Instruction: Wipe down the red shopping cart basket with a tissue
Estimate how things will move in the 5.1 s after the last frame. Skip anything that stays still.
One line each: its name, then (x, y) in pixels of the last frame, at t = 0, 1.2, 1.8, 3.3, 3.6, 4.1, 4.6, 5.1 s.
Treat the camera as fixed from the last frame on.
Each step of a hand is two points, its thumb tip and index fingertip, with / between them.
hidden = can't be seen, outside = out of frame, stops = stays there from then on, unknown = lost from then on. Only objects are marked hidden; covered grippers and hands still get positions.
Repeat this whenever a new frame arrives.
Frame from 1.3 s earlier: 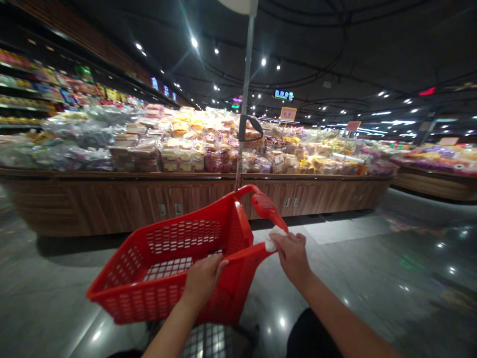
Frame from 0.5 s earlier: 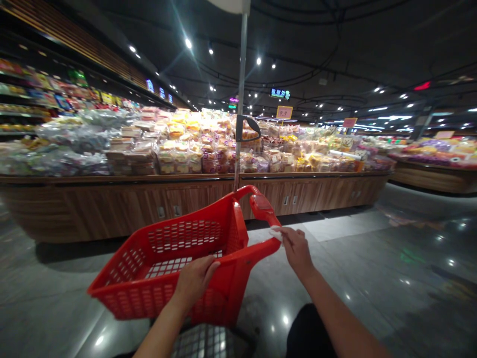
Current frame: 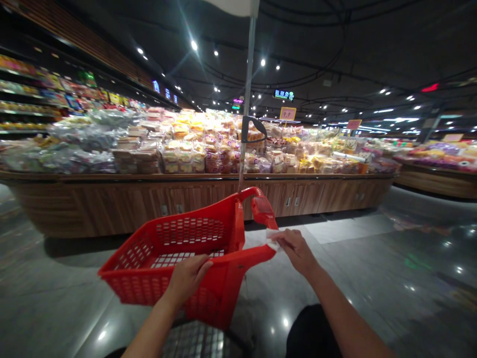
red shopping cart: (194, 257) (196, 250) (197, 249) (200, 249) (199, 249) (199, 247) (201, 244) (203, 243)
white tissue: (272, 239) (261, 250) (271, 240) (250, 241) (240, 242) (242, 241) (259, 219) (261, 223)
left hand: (211, 262)/(211, 265) (245, 267)/(245, 255) (239, 270)/(239, 257) (245, 272)/(250, 258) (245, 271)/(249, 259) (242, 271)/(246, 258) (236, 270)/(241, 259) (232, 272)/(236, 259)
right hand: (281, 239)/(271, 237) (267, 243)/(257, 247) (275, 255)/(268, 243) (256, 242)/(245, 247) (241, 240)/(241, 244) (243, 234)/(236, 241) (260, 229)/(252, 223) (262, 233)/(255, 224)

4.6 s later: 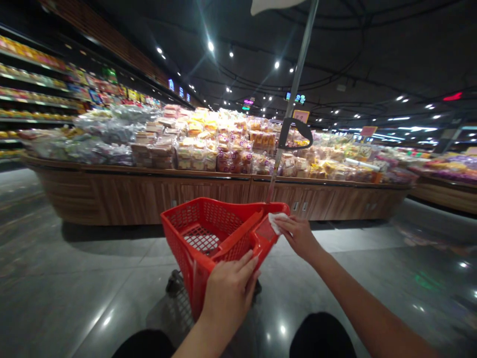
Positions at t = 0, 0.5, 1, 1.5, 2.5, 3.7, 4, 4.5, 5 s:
white tissue: (277, 222) (279, 226) (270, 244) (268, 245) (266, 220) (243, 235) (265, 221) (268, 229) (264, 228)
left hand: (255, 272)/(260, 261) (252, 274)/(255, 261) (244, 275)/(249, 261) (242, 275)/(247, 261) (244, 270)/(250, 258) (238, 272)/(245, 259) (233, 271)/(239, 260) (217, 273)/(224, 261) (249, 260)/(244, 241)
right hand: (277, 232)/(269, 225) (279, 237)/(273, 226) (270, 253)/(268, 250) (272, 249)/(270, 251) (271, 217)/(267, 217) (246, 229)/(243, 234) (266, 217)/(262, 221) (274, 229)/(268, 228) (269, 227)/(263, 226)

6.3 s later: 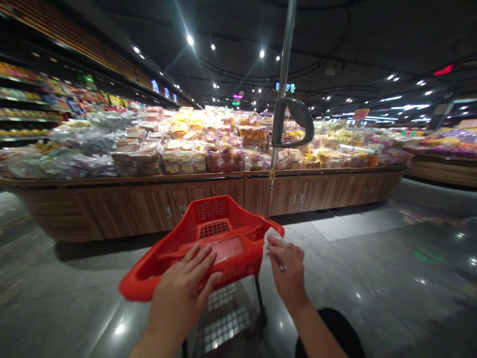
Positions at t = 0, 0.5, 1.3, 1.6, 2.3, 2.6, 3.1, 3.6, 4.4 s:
white tissue: (271, 240) (273, 237) (239, 231) (259, 243) (264, 224) (276, 240) (283, 238) (269, 237) (295, 236)
left hand: (220, 277)/(216, 253) (219, 277)/(214, 253) (218, 275)/(214, 253) (216, 277)/(211, 255) (214, 279)/(210, 255) (213, 280)/(210, 256) (214, 280)/(210, 256) (204, 289)/(202, 259) (228, 296)/(233, 270)
right hand: (272, 253)/(267, 250) (276, 240)/(268, 238) (240, 228)/(239, 230) (261, 237)/(261, 240) (270, 222)/(269, 226) (279, 244)/(275, 245) (279, 255)/(273, 252) (277, 230)/(272, 231) (293, 238)/(296, 228)

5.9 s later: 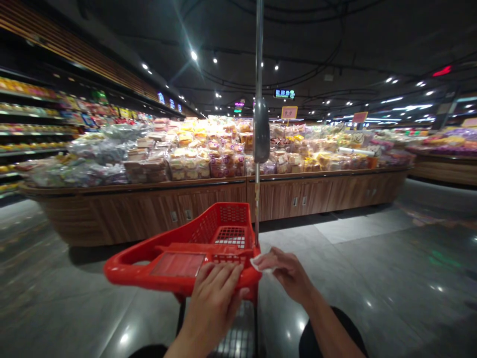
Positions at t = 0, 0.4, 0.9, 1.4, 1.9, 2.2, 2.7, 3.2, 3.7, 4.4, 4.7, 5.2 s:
red shopping cart: (211, 248) (211, 248) (217, 248) (226, 244) (229, 246) (229, 248) (231, 250) (234, 255) (238, 257) (246, 261) stops
white tissue: (260, 264) (256, 269) (262, 294) (266, 269) (262, 265) (259, 263) (256, 260) (256, 258) (260, 261) (260, 268) (250, 272) (207, 259)
left hand: (240, 288)/(244, 268) (239, 292)/(244, 274) (236, 291)/(242, 272) (230, 291)/(236, 271) (217, 298)/(230, 274) (237, 303)/(244, 276) (229, 298)/(233, 283) (211, 308)/(216, 290) (196, 304)/(205, 286) (191, 292)/(196, 281) (212, 285)/(202, 284) (201, 284)/(190, 280)
right hand: (270, 263)/(258, 265) (267, 277)/(254, 273) (268, 300)/(262, 281) (274, 282)/(266, 265) (269, 261)/(257, 248) (268, 263)/(256, 249) (268, 271)/(253, 255) (265, 272)/(250, 257) (268, 273)/(253, 255) (268, 283)/(250, 264) (264, 282)/(244, 269) (218, 258)/(201, 270)

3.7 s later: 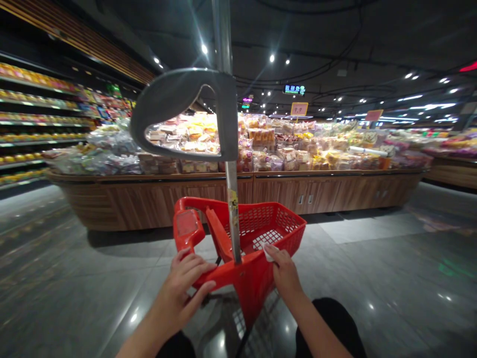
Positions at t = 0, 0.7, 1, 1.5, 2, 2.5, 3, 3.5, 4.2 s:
red shopping cart: (248, 246) (255, 250) (255, 251) (257, 253) (258, 249) (257, 250) (255, 248) (254, 252) (258, 259)
white tissue: (268, 252) (268, 258) (258, 261) (218, 246) (223, 226) (224, 220) (222, 214) (222, 223) (220, 238)
left hand: (209, 284)/(217, 269) (205, 273)/(209, 264) (223, 269)/(214, 267) (213, 268)/(202, 263) (213, 270)/(202, 263) (213, 270)/(202, 264) (208, 271)/(202, 263) (208, 271)/(204, 265) (210, 267)/(204, 265)
right hand: (275, 264)/(261, 246) (275, 272)/(258, 253) (271, 271)/(252, 257) (228, 246)/(212, 255) (228, 233)/(214, 238) (226, 220)/(219, 225) (222, 215)/(217, 217) unknown

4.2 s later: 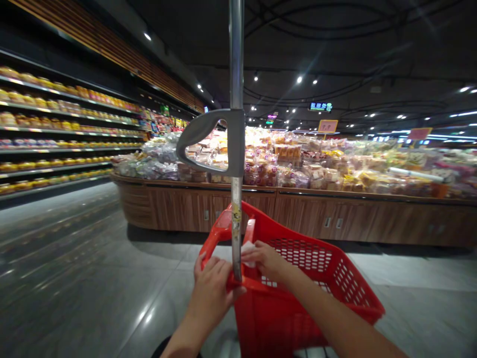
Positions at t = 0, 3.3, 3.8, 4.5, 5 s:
white tissue: (248, 253) (291, 357) outside outside (285, 308)
left hand: (240, 284)/(235, 279) (283, 347)/(276, 328) outside outside (239, 282)/(232, 274)
right hand: (252, 257)/(239, 256) (308, 341)/(297, 308) outside (308, 351)/(299, 334) (305, 332)/(278, 294)

